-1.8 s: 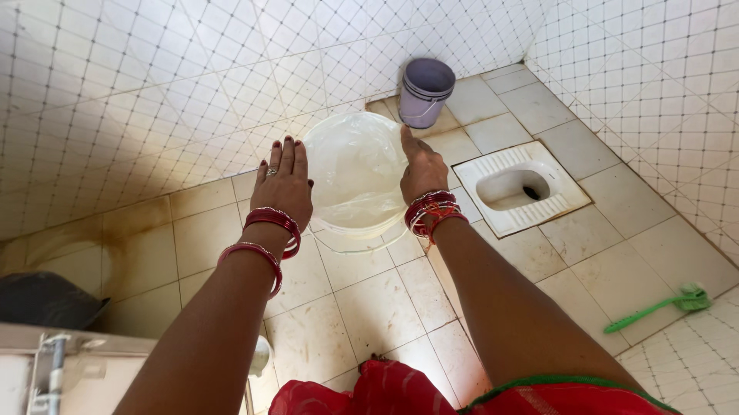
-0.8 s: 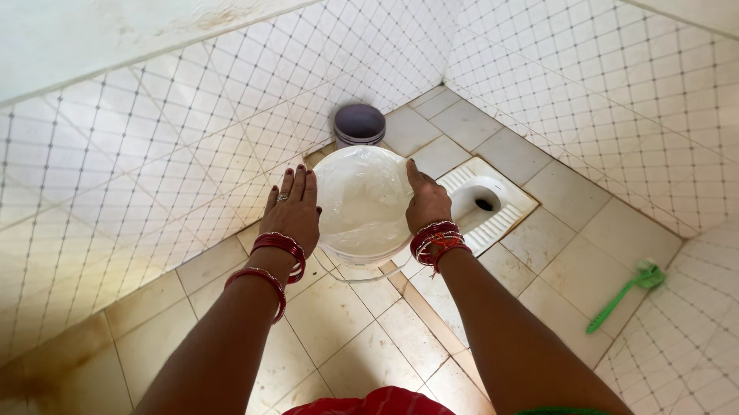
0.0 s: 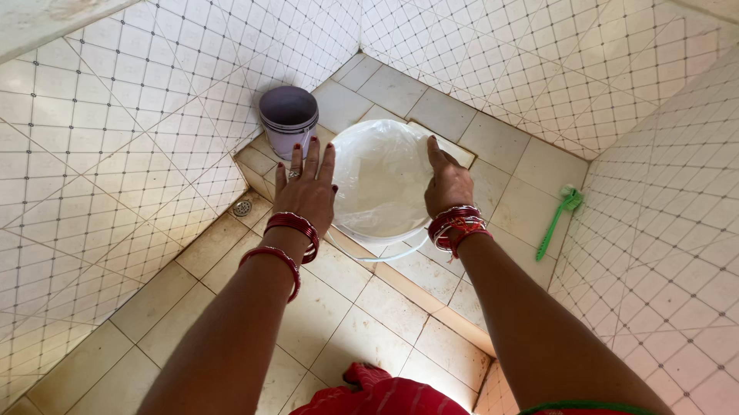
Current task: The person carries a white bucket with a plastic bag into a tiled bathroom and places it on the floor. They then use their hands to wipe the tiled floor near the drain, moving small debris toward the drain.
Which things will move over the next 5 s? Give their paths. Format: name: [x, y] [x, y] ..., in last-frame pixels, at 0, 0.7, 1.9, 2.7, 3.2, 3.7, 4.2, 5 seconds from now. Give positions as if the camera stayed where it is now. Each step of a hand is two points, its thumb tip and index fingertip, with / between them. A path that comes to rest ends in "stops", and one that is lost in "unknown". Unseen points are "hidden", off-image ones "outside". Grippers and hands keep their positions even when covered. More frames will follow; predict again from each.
white plastic bucket: [379, 183] [353, 135] [164, 163] [1, 168] outside outside outside outside
translucent plastic bag: [379, 179] [353, 131] [161, 159] outside outside outside outside outside
left hand: [333, 187]/[328, 145] [312, 141]/[303, 101] [110, 185]/[83, 152] outside outside outside outside outside
right hand: [442, 173]/[429, 135] [406, 126]/[393, 91] [220, 136]/[190, 106] [52, 124]/outside outside outside outside outside

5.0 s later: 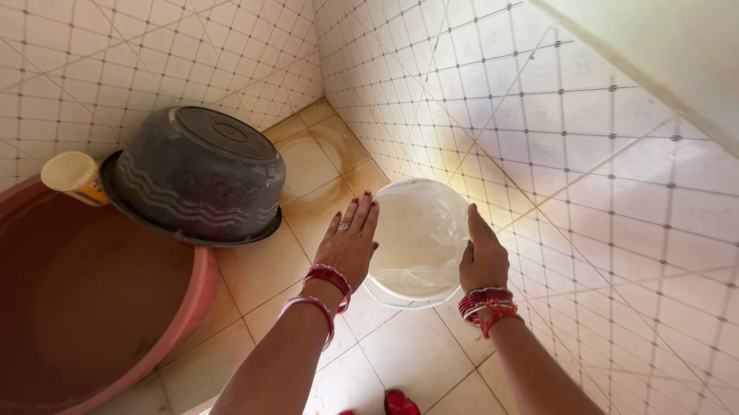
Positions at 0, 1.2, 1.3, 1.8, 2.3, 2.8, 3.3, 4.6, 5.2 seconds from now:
white plastic bucket: [417, 241] [396, 226] [395, 219] [384, 205] [372, 199] [370, 200] [369, 197] stops
translucent plastic bag: [419, 236] [396, 223] [396, 217] [385, 203] [374, 197] stops
left hand: [374, 243]/[373, 203] [372, 242]/[362, 213] [371, 235]/[361, 206] [361, 221]/[352, 194] [361, 219]/[344, 190] [366, 217]/[345, 192] [366, 214]/[346, 189] [363, 191]/[366, 184] [361, 188]/[361, 180]
right hand: [473, 241]/[472, 203] [429, 219]/[424, 197] [428, 213]/[422, 192] [416, 201]/[410, 180] [405, 198]/[396, 178] [398, 203]/[394, 186] [395, 201]/[392, 186] [381, 200]/[384, 193] [394, 182]/[390, 175]

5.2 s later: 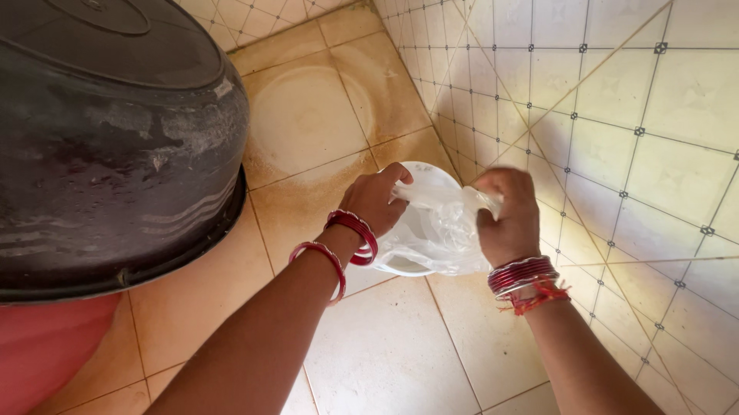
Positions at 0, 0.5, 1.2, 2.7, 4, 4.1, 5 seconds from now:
translucent plastic bag: [432, 227] [427, 224] [416, 212] [417, 207] [419, 205] [418, 204] [418, 218]
left hand: [401, 204]/[405, 184] [400, 201]/[407, 189] [371, 224]/[390, 158] [367, 230]/[394, 171] [371, 224]/[391, 172] [372, 232]/[388, 170] [367, 236]/[372, 197]
right hand: [485, 209]/[479, 191] [471, 187]/[447, 176] [467, 212]/[446, 205] [436, 244]/[439, 158] [457, 207]/[442, 157] [456, 214]/[438, 158] [445, 256]/[453, 180]

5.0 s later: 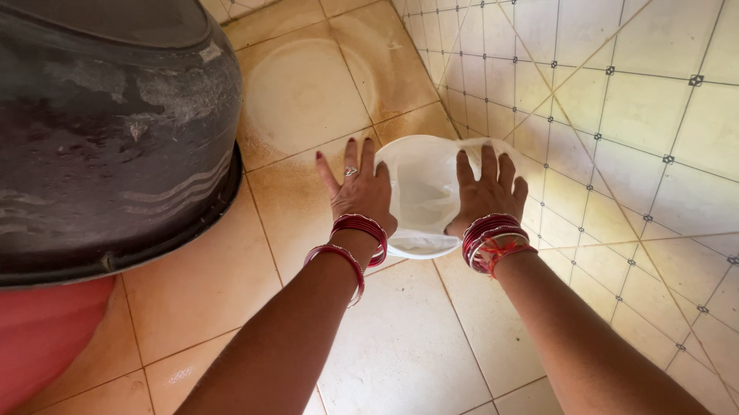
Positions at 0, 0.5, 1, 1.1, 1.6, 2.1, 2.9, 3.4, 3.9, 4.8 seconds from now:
white plastic bucket: [421, 197] [421, 197] [421, 197] [421, 197] [421, 197] [421, 197] [421, 197] [421, 197] [420, 199] [418, 261]
translucent plastic bag: [425, 195] [425, 205] [425, 208] [425, 205] [423, 185] [422, 183] [418, 187] [420, 182] [424, 192] [421, 255]
left hand: [370, 215]/[375, 173] [379, 251]/[381, 171] [374, 202]/[383, 178] [373, 201]/[387, 188] [380, 194]/[393, 149] [379, 210]/[387, 148] [373, 215]/[376, 160] [377, 208]/[386, 143] [377, 206]/[395, 143] [370, 287]/[378, 227]
right hand: [455, 236]/[464, 153] [443, 259]/[475, 171] [478, 210]/[469, 194] [468, 196]/[453, 190] [459, 192]/[449, 140] [459, 189]/[444, 133] [462, 196]/[444, 149] [460, 198]/[452, 136] [459, 216]/[457, 146] [475, 279]/[458, 211]

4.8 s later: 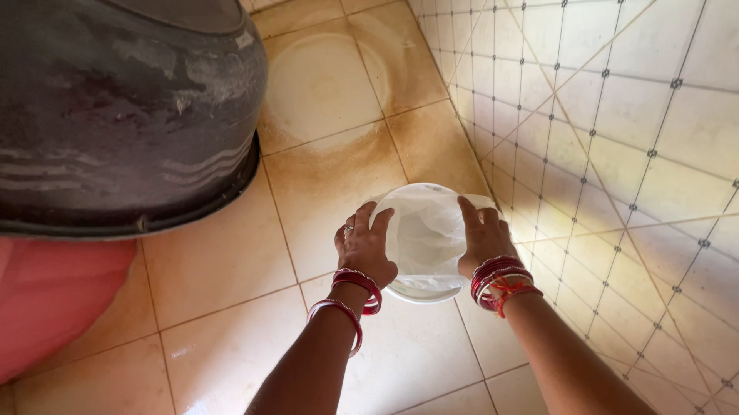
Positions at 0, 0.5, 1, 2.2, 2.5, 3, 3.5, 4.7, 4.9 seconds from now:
white plastic bucket: [424, 242] [433, 277] [437, 310] outside stops
translucent plastic bag: [426, 237] [433, 275] [442, 303] [492, 414] [473, 409] [470, 408] outside outside outside
left hand: [378, 264]/[388, 210] [391, 305]/[394, 248] [398, 321]/[404, 283] outside/[448, 414] outside outside [433, 392]/[426, 393] outside/[448, 350] outside/[450, 394]
right hand: [476, 262]/[462, 199] [485, 306]/[471, 241] [481, 335]/[494, 284] outside [523, 414]/[510, 406] [506, 396]/[503, 369] [450, 368]/[446, 361] [502, 403]/[521, 365] outside

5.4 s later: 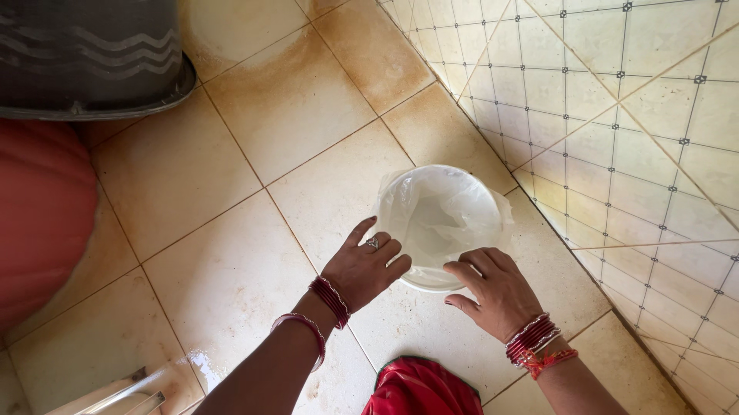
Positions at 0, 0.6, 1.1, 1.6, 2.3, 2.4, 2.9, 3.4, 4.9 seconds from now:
translucent plastic bag: [440, 227] [430, 225] [422, 232] [422, 223] [397, 221] [395, 221] [397, 223] [395, 224] [396, 216]
left hand: [389, 273]/[401, 263] [389, 282]/[392, 278] [376, 287]/[375, 286] [390, 264]/[376, 251] [343, 228]/[350, 202] [339, 221]/[347, 202] [332, 220]/[337, 213] [343, 216]/[350, 208] [364, 187]/[360, 160]
right hand: [448, 299]/[450, 267] [455, 287]/[458, 287] [450, 309]/[441, 297] [454, 257]/[445, 252] [420, 225]/[422, 174] [424, 228]/[427, 175] [429, 229]/[431, 179] [430, 209]/[423, 190] [424, 204]/[412, 152]

